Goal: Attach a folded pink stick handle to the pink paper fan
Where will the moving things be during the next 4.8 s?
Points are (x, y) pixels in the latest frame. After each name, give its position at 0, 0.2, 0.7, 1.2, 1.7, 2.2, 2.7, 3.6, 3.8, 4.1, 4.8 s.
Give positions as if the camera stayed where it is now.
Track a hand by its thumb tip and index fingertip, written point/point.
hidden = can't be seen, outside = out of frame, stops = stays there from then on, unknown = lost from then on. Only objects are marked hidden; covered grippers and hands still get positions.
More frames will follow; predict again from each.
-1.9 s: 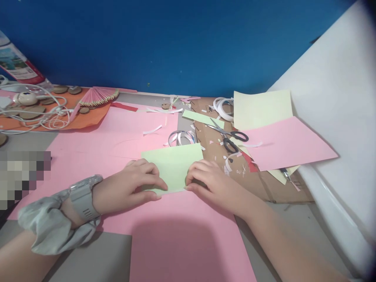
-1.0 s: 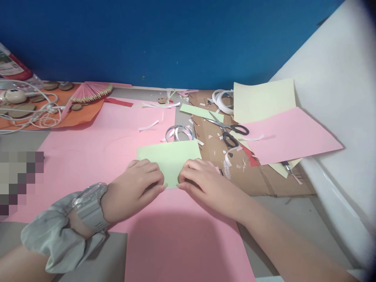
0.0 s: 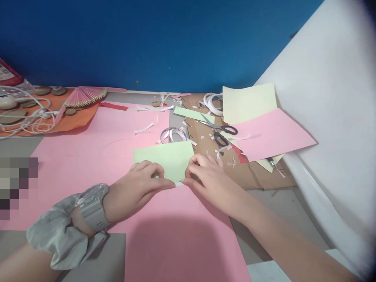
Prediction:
left hand: (161, 184)/(174, 187) (161, 184)/(175, 186) (162, 184)/(176, 186) (161, 183)/(176, 186) (161, 183)/(177, 186) (161, 183)/(177, 186) (161, 183)/(176, 186) (175, 218)/(179, 184) (172, 215)/(177, 184) (164, 217)/(170, 188) (133, 227)/(132, 192)
right hand: (187, 177)/(194, 183) (191, 176)/(198, 181) (193, 176)/(202, 181) (195, 193)/(185, 182) (195, 203)/(189, 180) (198, 199)/(192, 178) (206, 198)/(203, 177) (192, 203)/(184, 182) stops

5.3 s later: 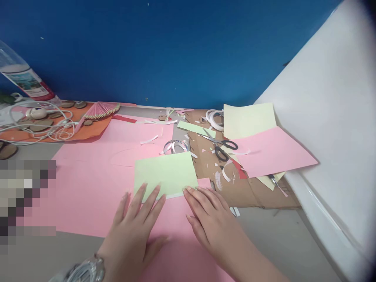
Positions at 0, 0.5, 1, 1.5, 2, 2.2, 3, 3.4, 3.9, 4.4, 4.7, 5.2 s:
light green paper sheet with taped edge: (166, 175) (165, 177) (166, 170) (164, 198) (171, 202) (170, 210) (170, 212) (167, 199) (161, 192) (171, 230) (170, 220) (170, 226)
right hand: (191, 213)/(183, 192) (190, 210)/(182, 192) (181, 186)/(182, 192) (188, 175)/(190, 182) (191, 174)/(185, 172) (182, 183)/(176, 185) (184, 182)/(178, 183) (194, 168)/(193, 175) (194, 176)/(186, 176) (181, 200)/(182, 206) (185, 187)/(170, 188) (185, 192)/(176, 195)

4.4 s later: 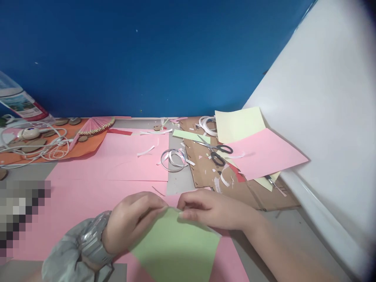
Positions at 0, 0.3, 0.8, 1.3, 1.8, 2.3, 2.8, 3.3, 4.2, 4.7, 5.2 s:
light green paper sheet with taped edge: (175, 247) (173, 235) (173, 242) (169, 249) (166, 247) (173, 241) (170, 238) (166, 212) (164, 233) (164, 248) (165, 256)
left hand: (158, 207)/(162, 211) (157, 194)/(159, 198) (156, 193)/(161, 199) (161, 210)/(162, 218) (163, 206)/(164, 215) (164, 209)/(166, 212) (163, 201)/(161, 212) (148, 177)/(143, 187) (155, 187)/(150, 197) (170, 212)/(159, 222) (170, 218)/(166, 236)
right hand: (182, 212)/(184, 218) (185, 198)/(170, 200) (186, 203)/(177, 207) (175, 209)/(172, 215) (172, 217)/(171, 212) (181, 205)/(184, 210) (179, 203)/(183, 210) (188, 183)/(197, 194) (181, 205)/(189, 213) (172, 209)/(177, 215) (177, 213)/(184, 220)

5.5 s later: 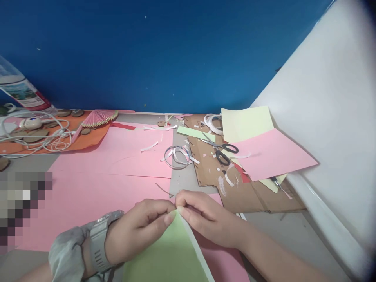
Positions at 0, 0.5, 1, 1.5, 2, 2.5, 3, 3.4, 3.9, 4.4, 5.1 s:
light green paper sheet with taped edge: (169, 252) (172, 251) (167, 253) (167, 252) (168, 252) (166, 255) (163, 253) (164, 249) (171, 250) (161, 246) (165, 247)
left hand: (175, 213)/(173, 230) (174, 208)/(173, 227) (173, 211)/(172, 222) (175, 206)/(170, 222) (173, 204)/(172, 220) (173, 206)/(171, 220) (173, 201)/(173, 215) (171, 197)/(166, 212) (170, 194)/(164, 209) (169, 197)/(168, 205) (168, 194)/(163, 207)
right hand: (180, 208)/(189, 217) (180, 201)/(185, 214) (181, 205)/(187, 213) (179, 205)/(187, 214) (178, 201)/(186, 212) (184, 207)/(189, 215) (179, 200)/(185, 212) (177, 196)/(190, 209) (178, 192)/(192, 204) (180, 191)/(193, 203) (180, 189)/(189, 202)

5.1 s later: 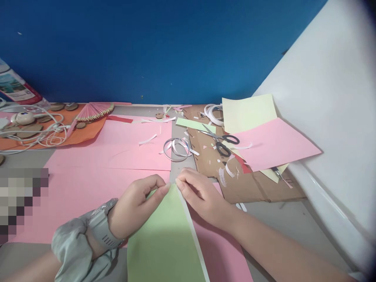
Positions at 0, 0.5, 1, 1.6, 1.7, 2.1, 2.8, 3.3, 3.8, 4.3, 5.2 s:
light green paper sheet with taped edge: (165, 237) (167, 236) (171, 236) (178, 235) (179, 235) (179, 235) (179, 234) (172, 210) (170, 205) (168, 193) (169, 192)
left hand: (167, 186)/(163, 199) (167, 185)/(163, 197) (172, 190)/(162, 202) (173, 190)/(163, 202) (174, 190)/(163, 202) (174, 189)/(163, 202) (173, 188)/(163, 200) (158, 174)/(161, 177) (155, 169)/(161, 172) (156, 173)/(159, 175) (154, 173)/(157, 169)
right hand: (180, 181)/(189, 193) (181, 180)/(186, 191) (181, 181)/(191, 193) (182, 179)/(193, 192) (182, 179)/(193, 192) (183, 179)/(193, 192) (184, 175)/(192, 192) (197, 165)/(205, 181) (201, 162)/(208, 179) (196, 165)/(204, 181) (205, 160)/(206, 178)

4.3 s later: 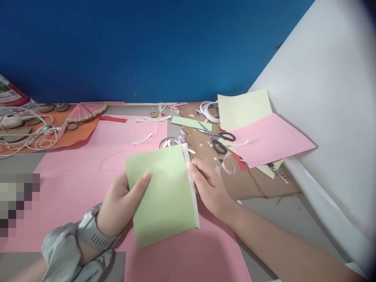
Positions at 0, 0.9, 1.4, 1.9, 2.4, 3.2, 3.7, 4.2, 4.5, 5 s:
light green paper sheet with taped edge: (163, 194) (163, 193) (163, 180) (165, 188) (165, 191) (159, 185) (160, 188) (157, 180) (159, 179) (158, 169)
left hand: (150, 174)/(154, 175) (148, 174)/(151, 169) (152, 177)/(155, 169) (151, 178)/(154, 169) (151, 178)/(155, 170) (149, 172)/(153, 168) (150, 173)/(155, 170) (149, 173)/(153, 170) (145, 170)/(151, 167) (152, 174)/(157, 175)
right hand: (190, 164)/(200, 180) (200, 159)/(201, 177) (192, 163)/(199, 178) (189, 163)/(197, 176) (189, 161)/(190, 172) (189, 164)/(189, 170) (189, 162)/(190, 172) (192, 159)/(199, 175) (189, 163)/(194, 177) (191, 162)/(201, 176)

